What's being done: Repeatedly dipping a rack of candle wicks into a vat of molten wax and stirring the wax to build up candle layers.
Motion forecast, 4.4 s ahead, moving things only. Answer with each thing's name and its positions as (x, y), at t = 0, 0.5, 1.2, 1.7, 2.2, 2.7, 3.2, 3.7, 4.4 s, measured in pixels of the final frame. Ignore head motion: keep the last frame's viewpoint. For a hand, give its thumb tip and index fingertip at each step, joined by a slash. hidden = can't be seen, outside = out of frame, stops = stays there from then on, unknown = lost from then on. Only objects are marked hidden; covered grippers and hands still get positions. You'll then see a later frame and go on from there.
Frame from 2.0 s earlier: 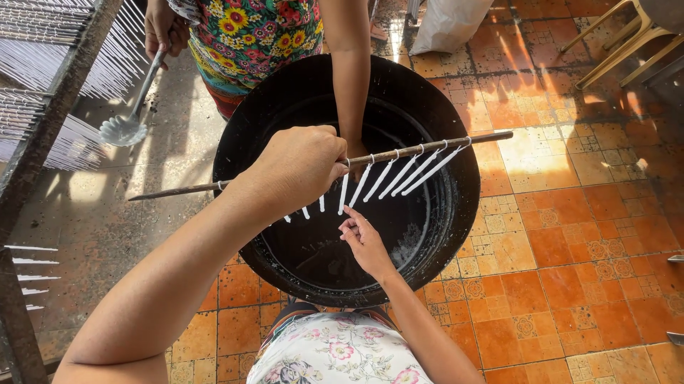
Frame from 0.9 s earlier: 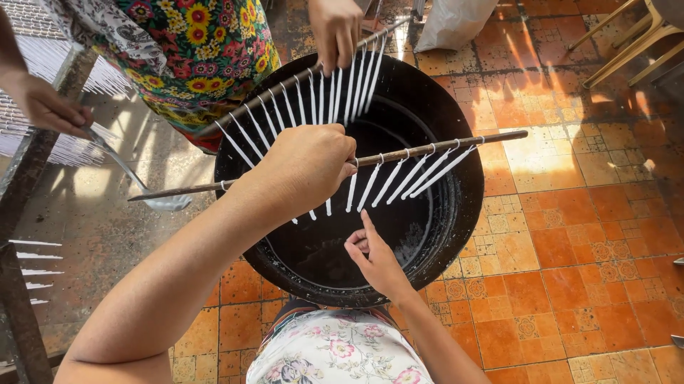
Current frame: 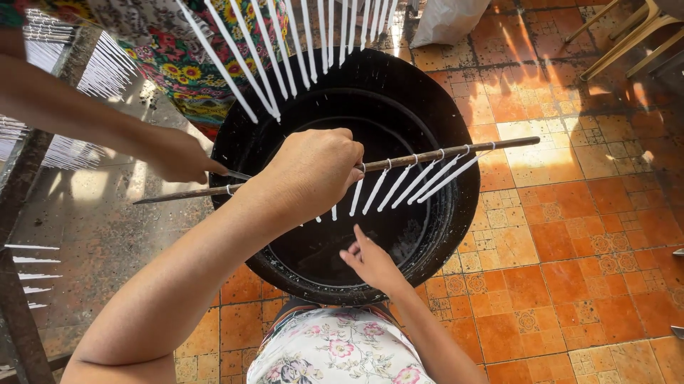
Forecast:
wooden rod with white candle wicks: (342, 170) (332, 194) (326, 239) (337, 233) (337, 236) (335, 233) (335, 225) (316, 146) (326, 197)
left hand: (354, 167)/(355, 166) (345, 193)/(341, 190) (338, 241)/(332, 240) (346, 236)/(343, 231) (345, 237)/(342, 234) (345, 235)/(342, 231) (344, 227)/(341, 223) (325, 147)/(323, 146) (334, 198)/(332, 198)
right hand: (342, 257)/(358, 230) (363, 274)/(372, 290) (375, 258)/(370, 250) (369, 257)/(372, 267) (378, 257)/(375, 255) (380, 258)/(374, 255) (377, 256)/(373, 252) (378, 253)/(373, 251) (387, 244)/(381, 242)

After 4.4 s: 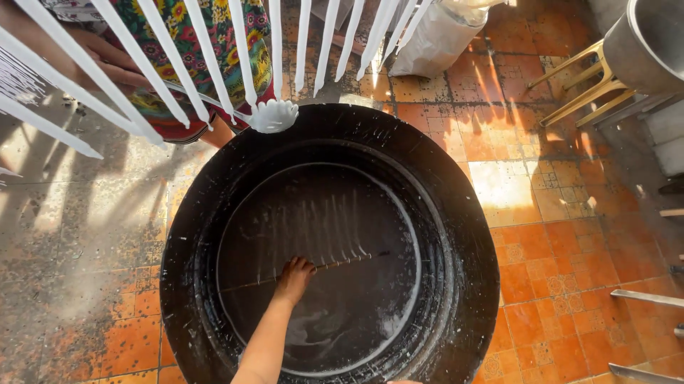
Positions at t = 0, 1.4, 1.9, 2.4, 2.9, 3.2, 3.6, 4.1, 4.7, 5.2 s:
wooden rod with white candle wicks: (306, 270) (360, 371) outside outside outside outside outside (342, 362) (313, 256) (304, 281)
left hand: (316, 272)/(312, 270) (389, 365)/(374, 350) outside outside outside outside outside (353, 353)/(350, 349) (322, 257)/(318, 263) (311, 281)/(311, 283)
right hand: (392, 367)/(385, 363) outside outside outside outside outside outside outside outside outside

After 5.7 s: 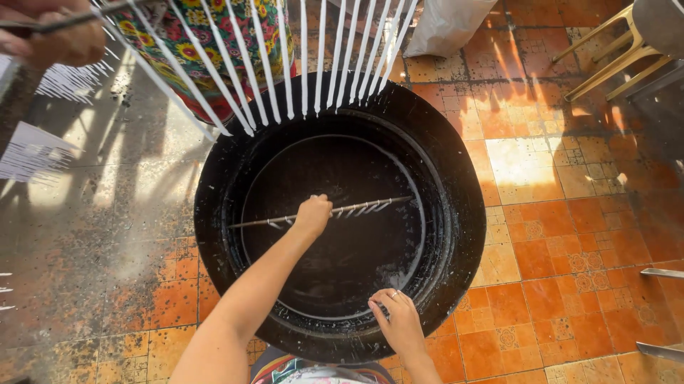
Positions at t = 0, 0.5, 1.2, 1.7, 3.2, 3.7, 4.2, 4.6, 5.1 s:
wooden rod with white candle wicks: (320, 213) (323, 195) (322, 231) (316, 233) (314, 240) (330, 270) (336, 282) stops
left hand: (329, 215)/(325, 216) (340, 202)/(339, 195) (353, 224)/(346, 223) (350, 228)/(342, 228) (337, 243)/(331, 237) (349, 275)/(343, 269) (353, 287)/(351, 279) stops
right hand: (371, 305)/(371, 304) (394, 262)/(391, 259) (488, 224)/(477, 215) (510, 245)/(514, 245) (402, 293)/(400, 299) (371, 320)/(370, 322) (372, 321)/(371, 325) stops

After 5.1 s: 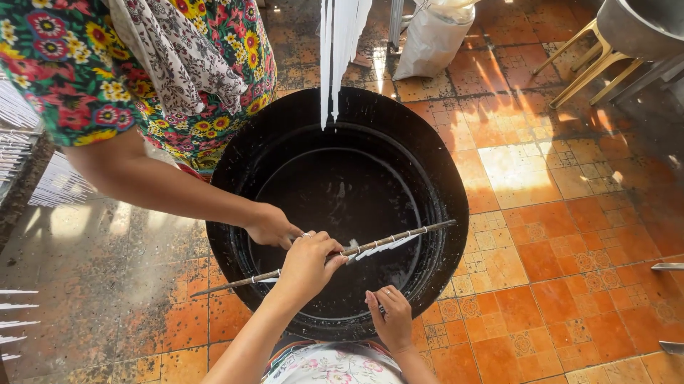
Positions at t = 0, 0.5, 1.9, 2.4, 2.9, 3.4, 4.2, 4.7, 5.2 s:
wooden rod with white candle wicks: (328, 257) (328, 257) (335, 258) (333, 260) (334, 267) (334, 268) (336, 268) (322, 193) (320, 208)
left hand: (344, 258)/(342, 252) (345, 258)/(343, 255) (348, 260)/(345, 255) (346, 261)/(345, 254) (346, 270)/(345, 262) (347, 272)/(346, 263) (347, 271)/(347, 264) (334, 194)/(330, 198) (328, 209)/(324, 211)
right hand: (367, 294)/(367, 303) (367, 293)/(368, 301) (428, 240)/(423, 229) (369, 258)/(365, 247) (371, 265)/(366, 259) (371, 266)/(366, 260) (373, 269)/(369, 259) (382, 270)/(380, 254) (369, 276)/(365, 267)

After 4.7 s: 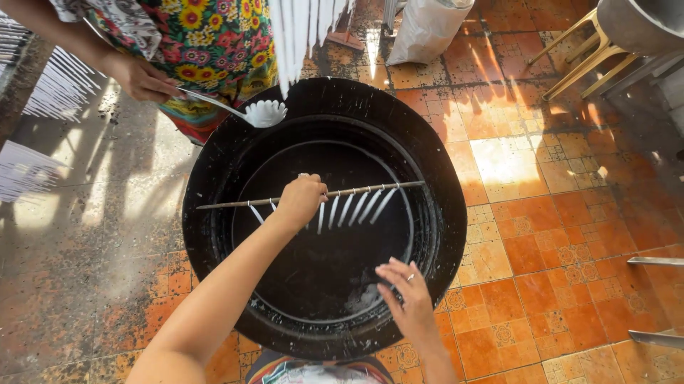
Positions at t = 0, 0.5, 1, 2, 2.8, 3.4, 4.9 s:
wooden rod with white candle wicks: (312, 195) (309, 206) (317, 230) (326, 262) (320, 296) (317, 299) (306, 296)
left hand: (326, 197)/(321, 201) (318, 206)/(313, 208) (321, 232)/(323, 232) (342, 265)/(339, 260) (335, 302)/(332, 285) (325, 309)/(322, 296) (321, 296)/(318, 290)
right hand: (378, 286)/(376, 269) (362, 287)/(357, 277) (363, 294)/(359, 284) (361, 273)/(360, 256) (363, 295)/(360, 285) (357, 302)/(351, 293) (421, 281)/(414, 289)

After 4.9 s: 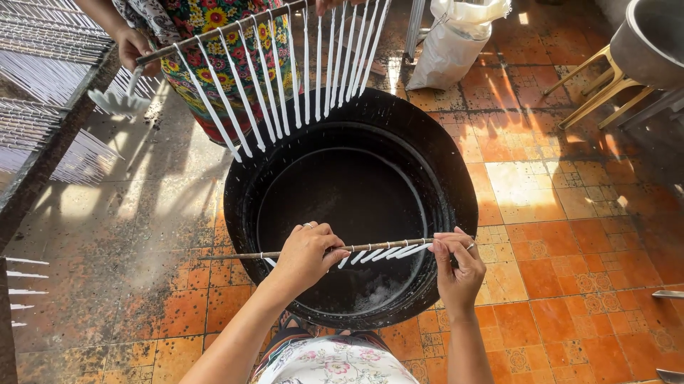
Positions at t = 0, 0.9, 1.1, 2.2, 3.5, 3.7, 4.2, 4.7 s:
wooden rod with white candle wicks: (335, 250) (337, 247) (338, 244) (341, 246) (341, 251) (343, 255) (345, 265) (347, 264)
left hand: (347, 252)/(344, 248) (345, 250)/(342, 246) (346, 247)/(342, 242) (347, 249)/(343, 245) (348, 252)/(345, 250) (349, 257)/(345, 254) (353, 268)/(349, 266) (354, 267)/(349, 264)
right hand: (436, 240)/(429, 249) (466, 258)/(448, 265) (421, 266)/(413, 278) (403, 256)/(402, 278) (371, 279)/(383, 304) (367, 285)/(380, 309) stops

